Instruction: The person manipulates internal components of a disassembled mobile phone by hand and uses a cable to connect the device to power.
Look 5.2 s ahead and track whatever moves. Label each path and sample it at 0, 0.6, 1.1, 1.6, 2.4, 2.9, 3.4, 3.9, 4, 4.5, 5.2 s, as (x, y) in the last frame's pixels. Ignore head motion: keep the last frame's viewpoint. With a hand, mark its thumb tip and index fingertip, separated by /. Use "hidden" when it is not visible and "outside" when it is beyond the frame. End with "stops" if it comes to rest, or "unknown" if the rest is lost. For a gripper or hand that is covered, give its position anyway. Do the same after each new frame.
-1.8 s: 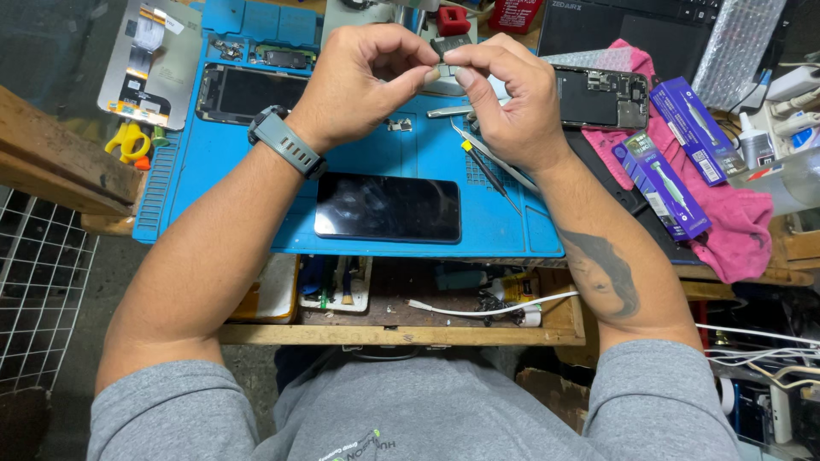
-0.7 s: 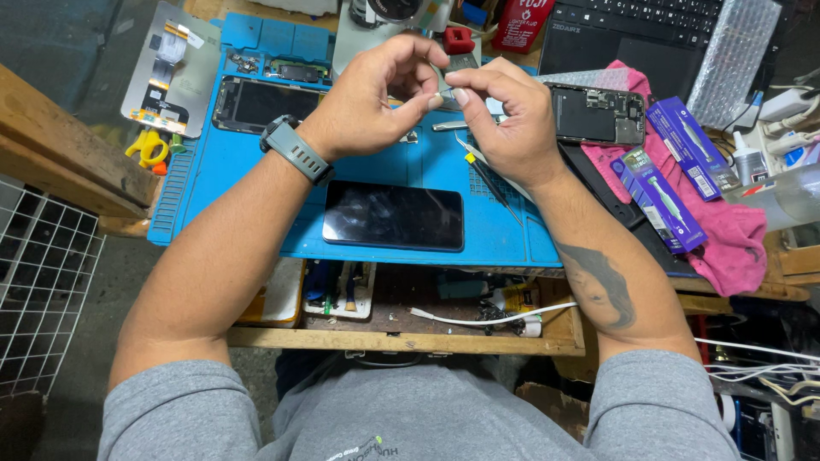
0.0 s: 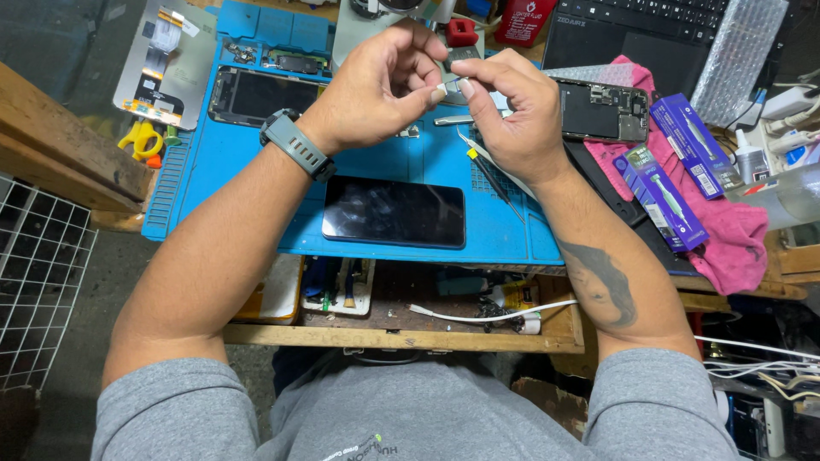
small blue SIM tray: (454, 83) (452, 86) (451, 86) (452, 86) (465, 68) (463, 66) (466, 66) (468, 65) (466, 65) (469, 62) (458, 60)
tiny white SIM card: (442, 88) (440, 96) (438, 95) (439, 91) hidden hidden hidden (436, 59) (437, 65) hidden hidden
left hand: (442, 96)/(441, 53) (432, 101)/(447, 53) (433, 98)/(445, 53) (439, 101)/(439, 87) (445, 82)/(448, 72) (437, 65)/(434, 58) (436, 69)/(444, 60) (432, 63)/(436, 50) (437, 69)/(438, 57) (435, 58)/(437, 55) (436, 60)/(432, 49)
right hand: (465, 85)/(456, 67) (463, 89)/(454, 72) (461, 90)/(452, 72) (463, 87)/(456, 69) (471, 71)/(464, 44) (466, 72)/(462, 47) (470, 71)/(467, 45) (473, 67)/(470, 46) (473, 69)/(470, 46) (481, 62)/(480, 41) (470, 78)/(474, 73)

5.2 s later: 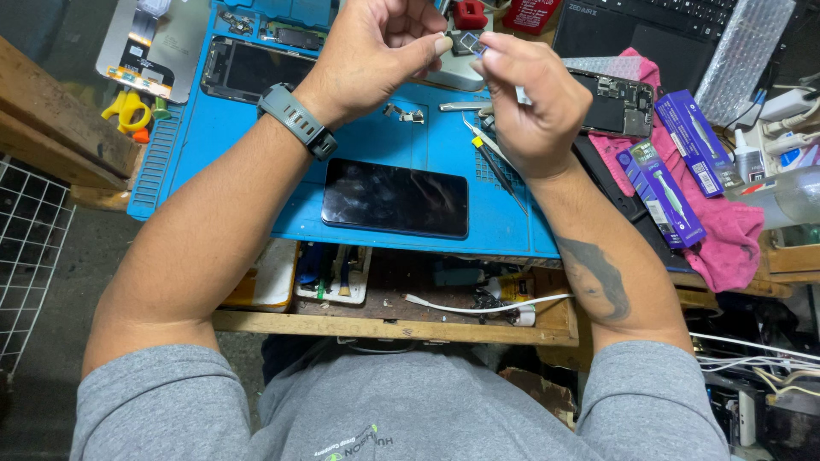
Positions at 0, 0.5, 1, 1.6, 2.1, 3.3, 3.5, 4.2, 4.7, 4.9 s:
small blue SIM tray: (470, 44) (468, 52) (465, 52) (479, 52) (472, 55) (467, 59) stops
left hand: (445, 43)/(441, 31) (450, 55)/(448, 43) (449, 56)/(449, 46) (453, 64)/(452, 42) (456, 62)/(452, 45) (454, 69)/(447, 59) (456, 70)/(449, 64) (454, 71)/(446, 66) (450, 68)/(449, 62) (453, 69)/(451, 69)
right hand: (481, 64)/(487, 58) (477, 73)/(476, 67) (469, 77)/(468, 67) (496, 51)/(500, 32) (487, 55)/(488, 37) (476, 65)/(477, 49) (475, 65)/(476, 50) (471, 66)/(473, 51) (474, 65)/(476, 46) (474, 64)/(476, 45)

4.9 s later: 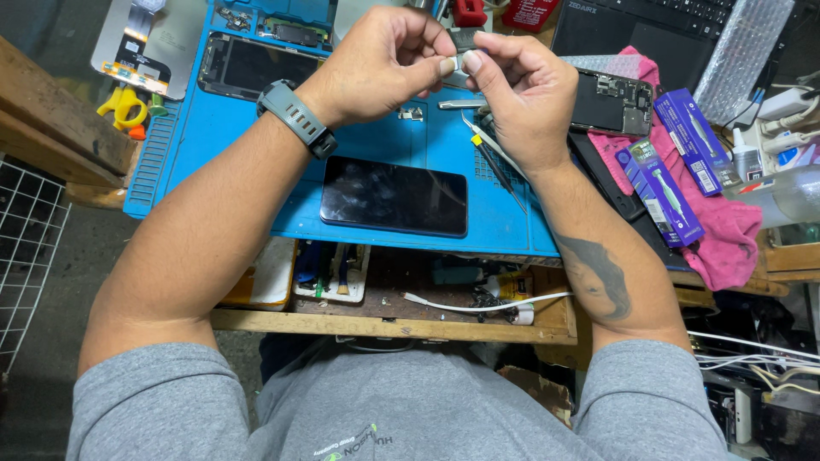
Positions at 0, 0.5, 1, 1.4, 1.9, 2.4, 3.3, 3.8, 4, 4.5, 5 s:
small blue SIM tray: (465, 55) (462, 58) (462, 55) (476, 46) (487, 40) stops
left hand: (452, 64)/(449, 64) (457, 73)/(451, 72) (454, 67)/(447, 61) (458, 56)/(458, 52) (454, 44)/(464, 52) (461, 57)/(461, 48) (459, 48)/(466, 58) (460, 48)/(457, 59) (462, 49)/(457, 59) (460, 47)/(460, 57) (447, 33)/(452, 40)
right hand: (473, 59)/(475, 39) (470, 63)/(473, 45) (472, 61)/(474, 43) (471, 62)/(498, 24) (479, 56)/(504, 19) (482, 55)/(504, 17) (482, 54)/(499, 15) (478, 52)/(494, 15) (479, 53)/(495, 16) stops

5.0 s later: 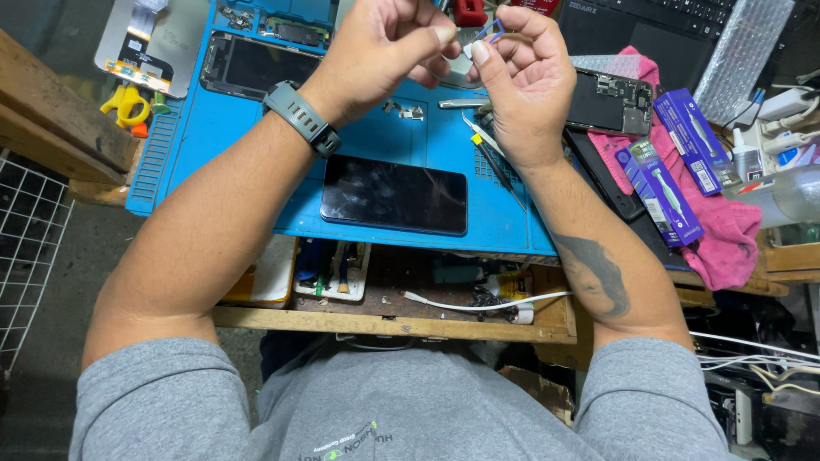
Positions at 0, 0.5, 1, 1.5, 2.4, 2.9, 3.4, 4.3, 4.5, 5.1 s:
dark blue smartphone: (395, 195) (395, 195) (395, 195) (395, 195) (395, 195) (395, 195) (395, 195) (358, 140) stops
small blue SIM tray: (487, 36) (480, 37) (480, 36) (481, 36) (480, 34) (483, 33) (492, 29) (418, 114) (415, 113) (410, 118)
left hand: (448, 31)/(452, 38) (465, 60)/(454, 63) (462, 56)/(455, 56) (460, 47)/(457, 50) (457, 41)/(457, 55) (451, 25)/(461, 17) (382, 224)/(384, 151) (353, 151)/(348, 124) stops
right hand: (481, 52)/(501, 13) (477, 52)/(495, 17) (478, 51)/(495, 18) (466, 62)/(499, 16) (467, 61)/(496, 16) (474, 57)/(503, 13) (478, 54)/(508, 13) (427, 130)/(422, 98) (424, 130)/(416, 98) (419, 133)/(408, 102)

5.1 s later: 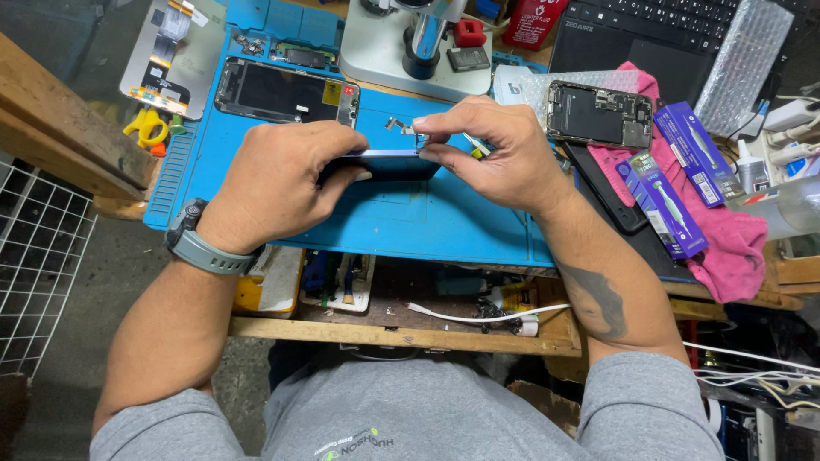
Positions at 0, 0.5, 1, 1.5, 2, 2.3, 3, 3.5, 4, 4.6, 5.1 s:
dark blue smartphone: (366, 165) (366, 164) (366, 163) (366, 164) (365, 165) (366, 165) (367, 165) (367, 165) (364, 165) (365, 168) (382, 204)
small blue SIM tray: (420, 141) (421, 142) (421, 142) (425, 141) (421, 143) (422, 142) (426, 139) (423, 140) (422, 139) (423, 133) (450, 98)
left hand: (364, 174)/(361, 147) (364, 173)/(360, 148) (363, 172)/(358, 149) (364, 172)/(362, 148) (365, 172)/(360, 149) (364, 172)/(362, 148) (365, 174)/(369, 145) (364, 174)/(368, 147) (363, 175)/(367, 146) (364, 177)/(367, 145) (375, 205)/(381, 177)
right hand: (428, 154)/(418, 126) (428, 156)/(424, 134) (428, 158)/(425, 135) (429, 151)/(429, 131) (429, 155)/(427, 137) (427, 153)/(428, 137) (427, 150)/(429, 131) (427, 154)/(425, 136) (424, 151)/(428, 132) (432, 137)/(435, 123) (451, 100)/(455, 81)

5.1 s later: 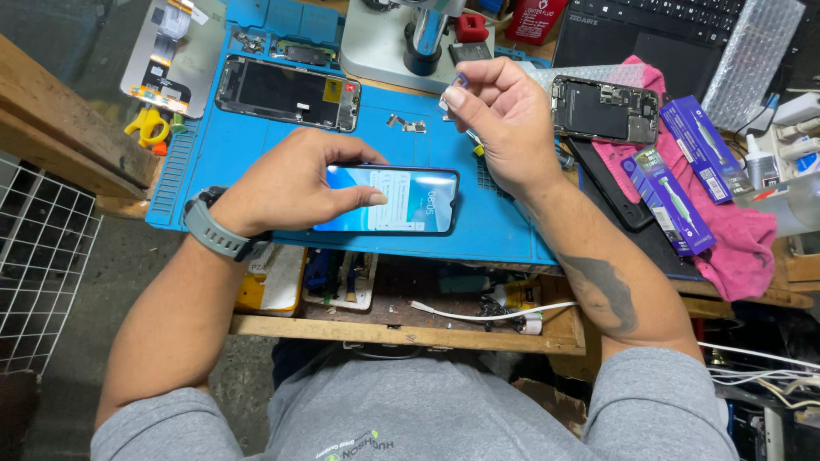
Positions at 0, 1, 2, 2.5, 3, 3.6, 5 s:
small blue SIM tray: (454, 92) (442, 101) (463, 84) (456, 80) (457, 82) (464, 76) (463, 73)
left hand: (378, 200)/(384, 172) (388, 186)/(385, 150) (455, 93)/(443, 100) (449, 83)/(442, 83) (452, 89)/(449, 74) (448, 74)/(449, 61) (448, 76)/(452, 64)
right hand: (455, 94)/(459, 75) (448, 102)/(449, 88) (483, 77)/(484, 79) (473, 80)/(477, 74) (477, 81)/(480, 77) (484, 78)/(484, 72) (475, 80)/(476, 73)

